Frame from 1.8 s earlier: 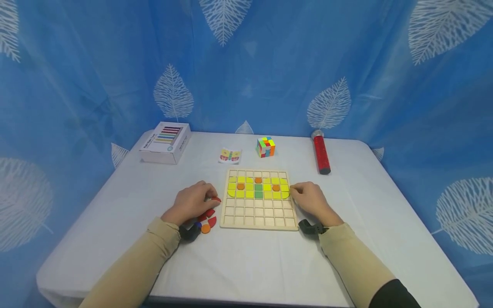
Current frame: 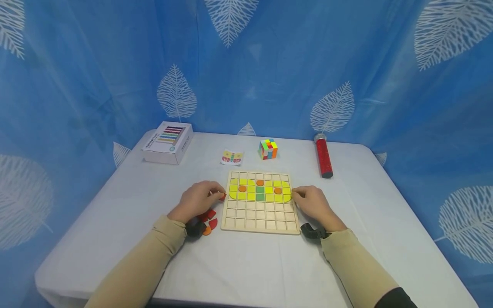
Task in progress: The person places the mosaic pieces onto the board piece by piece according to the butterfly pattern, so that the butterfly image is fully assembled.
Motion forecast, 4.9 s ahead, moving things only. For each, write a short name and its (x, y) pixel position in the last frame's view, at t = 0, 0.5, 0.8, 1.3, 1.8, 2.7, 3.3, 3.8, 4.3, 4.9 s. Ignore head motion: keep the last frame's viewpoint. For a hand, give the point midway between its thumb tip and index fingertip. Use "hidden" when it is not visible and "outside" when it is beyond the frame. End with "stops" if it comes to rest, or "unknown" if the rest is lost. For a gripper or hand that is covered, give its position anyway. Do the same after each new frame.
red quarter-circle mosaic piece: (222, 197) (231, 204) stops
red square mosaic piece: hidden (186, 201) (186, 201) (186, 201) (186, 201) (185, 193) (186, 193) (189, 192) (203, 190) (235, 198)
left hand: (226, 197) (234, 204) (233, 204) (231, 206) (196, 187) (185, 194) (187, 194) (188, 196) (202, 189) (235, 196)

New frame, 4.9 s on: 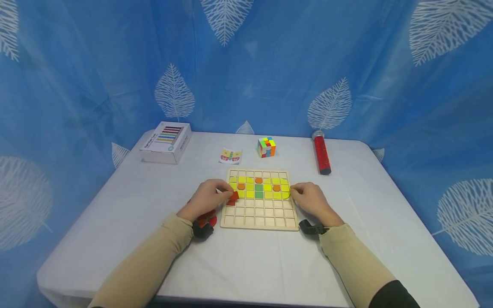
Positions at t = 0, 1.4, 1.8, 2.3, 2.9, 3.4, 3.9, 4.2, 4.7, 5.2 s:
red square mosaic piece: (206, 191) (206, 191) (211, 189) (213, 190) (215, 193) (228, 197) (246, 201) stops
left hand: (233, 194) (207, 181) (210, 191) (211, 192) (214, 193) (228, 196) (246, 201) (252, 201) stops

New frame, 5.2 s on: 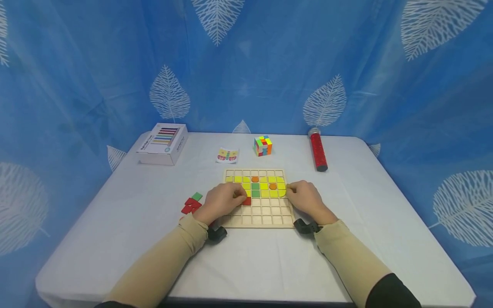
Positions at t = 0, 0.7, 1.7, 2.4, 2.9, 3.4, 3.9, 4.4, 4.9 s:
green square mosaic piece: (196, 197) hidden (200, 188) (202, 187) (204, 188) (227, 192) (252, 200) (256, 201) (256, 202)
left hand: (247, 200) (211, 184) (198, 190) (200, 187) (201, 187) (224, 190) (251, 199) (256, 199) (256, 201)

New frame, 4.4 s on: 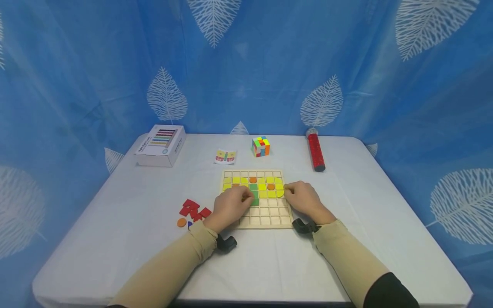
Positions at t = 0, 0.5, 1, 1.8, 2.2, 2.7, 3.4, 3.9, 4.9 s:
red square mosaic piece: hidden hidden hidden (185, 211) (185, 210) (185, 208) (187, 198) (222, 192) (264, 200)
left hand: (254, 200) (254, 201) (251, 202) (183, 207) (183, 214) (183, 210) (184, 196) (222, 192) (264, 198)

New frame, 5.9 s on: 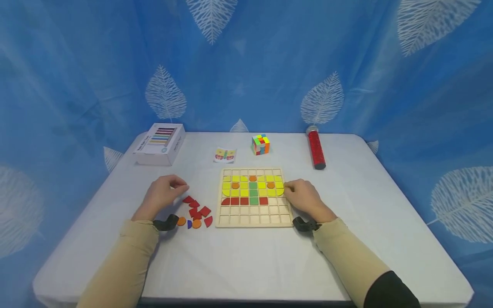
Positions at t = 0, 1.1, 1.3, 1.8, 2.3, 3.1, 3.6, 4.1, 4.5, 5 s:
red square mosaic piece: (205, 211) (207, 211) (205, 210) (202, 204) (199, 202) (196, 194) (194, 189) (214, 187) (257, 195) (273, 199)
left hand: (189, 189) (208, 209) (205, 209) (201, 204) (201, 206) (195, 193) (192, 188) (213, 186) (256, 192) (272, 196)

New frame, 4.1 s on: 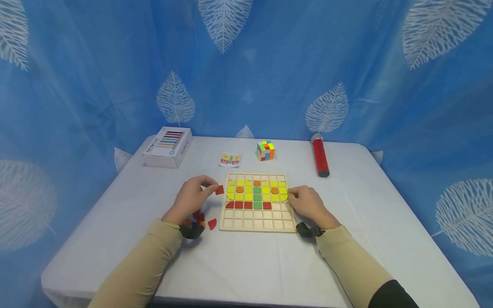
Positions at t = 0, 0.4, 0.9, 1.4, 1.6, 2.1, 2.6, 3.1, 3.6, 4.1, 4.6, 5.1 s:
red square mosaic piece: (220, 190) (261, 199) (277, 204) stops
red quarter-circle mosaic piece: hidden (191, 201) (191, 201) (191, 201) (191, 201) (191, 201) (192, 201) (189, 195) (188, 188) (201, 189) (243, 192) (282, 202)
left hand: (219, 188) (260, 196) (276, 201) (276, 203) (264, 197) (194, 189) (193, 200) (189, 197) (189, 192) (203, 188) (244, 192) (284, 200)

